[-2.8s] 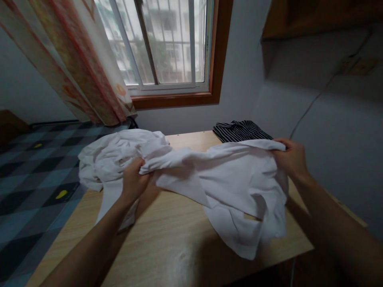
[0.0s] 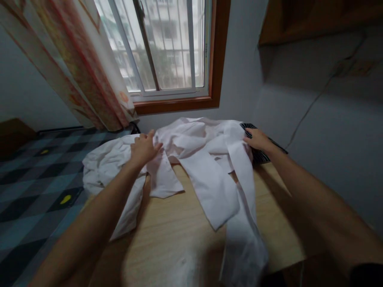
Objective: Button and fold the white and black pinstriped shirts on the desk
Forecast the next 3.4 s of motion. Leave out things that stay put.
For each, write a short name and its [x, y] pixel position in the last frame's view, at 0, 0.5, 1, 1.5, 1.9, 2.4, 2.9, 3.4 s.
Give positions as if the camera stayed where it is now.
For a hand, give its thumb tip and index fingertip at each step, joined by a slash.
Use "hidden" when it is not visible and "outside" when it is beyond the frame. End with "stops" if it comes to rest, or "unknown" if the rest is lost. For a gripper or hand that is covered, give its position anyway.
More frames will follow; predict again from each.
white button-up shirt: [205, 153] [207, 158] [202, 151] [199, 151] [204, 151] [218, 179] [204, 194] [200, 196]
left hand: [161, 143]/[154, 132] [210, 204]/[213, 185] unknown
right hand: [242, 137]/[241, 130] [243, 184]/[237, 173] [271, 143]/[269, 138] [211, 172]/[212, 170] [235, 160]/[235, 164] unknown

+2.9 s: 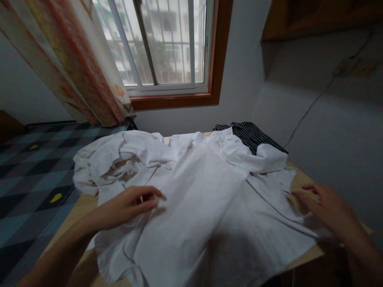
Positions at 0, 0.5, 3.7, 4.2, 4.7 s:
white button-up shirt: [203, 195] [198, 197] hidden [241, 204] [202, 161]
left hand: [156, 203]/[161, 198] [136, 150]/[133, 151] unknown
right hand: [297, 192]/[300, 192] [219, 182]/[216, 170] unknown

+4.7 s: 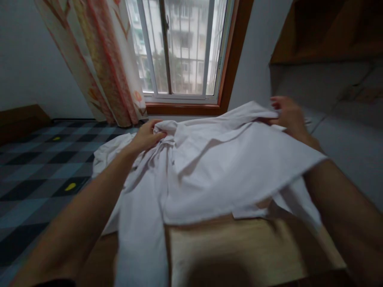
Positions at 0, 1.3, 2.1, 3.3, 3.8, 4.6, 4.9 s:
white button-up shirt: [209, 166] [211, 151] [226, 181] [211, 206] [211, 210] [214, 190] [217, 194]
left hand: [165, 131]/[163, 124] [143, 127]/[135, 119] [178, 168]/[186, 162] [166, 283]/[188, 251] [184, 170]/[179, 176] [176, 180]/[174, 171] [166, 193]/[162, 188]
right hand: [276, 107]/[275, 106] [258, 173]/[256, 172] [283, 246]/[269, 240] [276, 169]/[276, 164] [251, 170]/[251, 174] [225, 196]/[220, 181] [229, 231]/[221, 202]

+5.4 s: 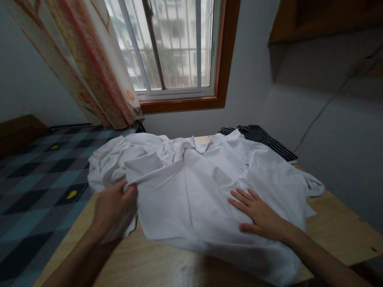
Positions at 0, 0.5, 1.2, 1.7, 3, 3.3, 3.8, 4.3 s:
white button-up shirt: [215, 195] [223, 193] [227, 206] [224, 201] [223, 192] stops
left hand: [130, 186]/[128, 191] [210, 265]/[212, 272] [186, 202]/[186, 182] [230, 227]/[243, 205] [211, 195]/[205, 176] [215, 215]/[208, 184] [216, 213]/[211, 183] [215, 215]/[211, 184]
right hand: [239, 227]/[228, 201] [244, 240]/[230, 204] [218, 217]/[206, 194] unknown

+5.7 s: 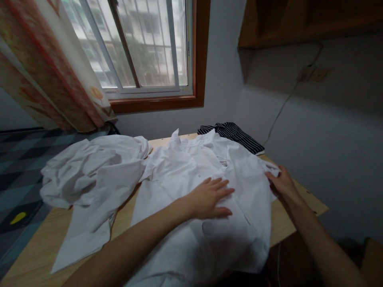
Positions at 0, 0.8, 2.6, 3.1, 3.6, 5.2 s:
white button-up shirt: [206, 203] [188, 208] [193, 212] [187, 208] [195, 208] [184, 199]
left hand: [229, 215]/[232, 191] [189, 168]/[197, 164] [199, 213]/[200, 206] unknown

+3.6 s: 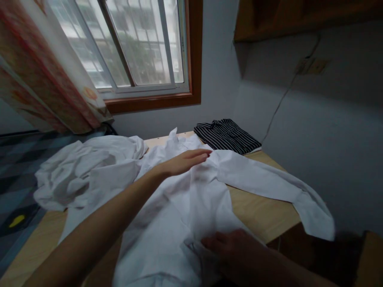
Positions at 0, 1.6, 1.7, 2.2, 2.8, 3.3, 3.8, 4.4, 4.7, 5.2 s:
white button-up shirt: [189, 207] [181, 198] [176, 196] [183, 200] [179, 199] [181, 200] [182, 199] [178, 197] [180, 195] [180, 194]
right hand: [220, 266]/[203, 251] [217, 151]/[218, 149] [216, 151]/[216, 149] [182, 150]/[182, 146] [181, 137]/[181, 137] [174, 160]/[175, 152] [176, 153]/[181, 154] [169, 154]/[175, 151] [177, 151]/[177, 152] [176, 148]/[175, 150]

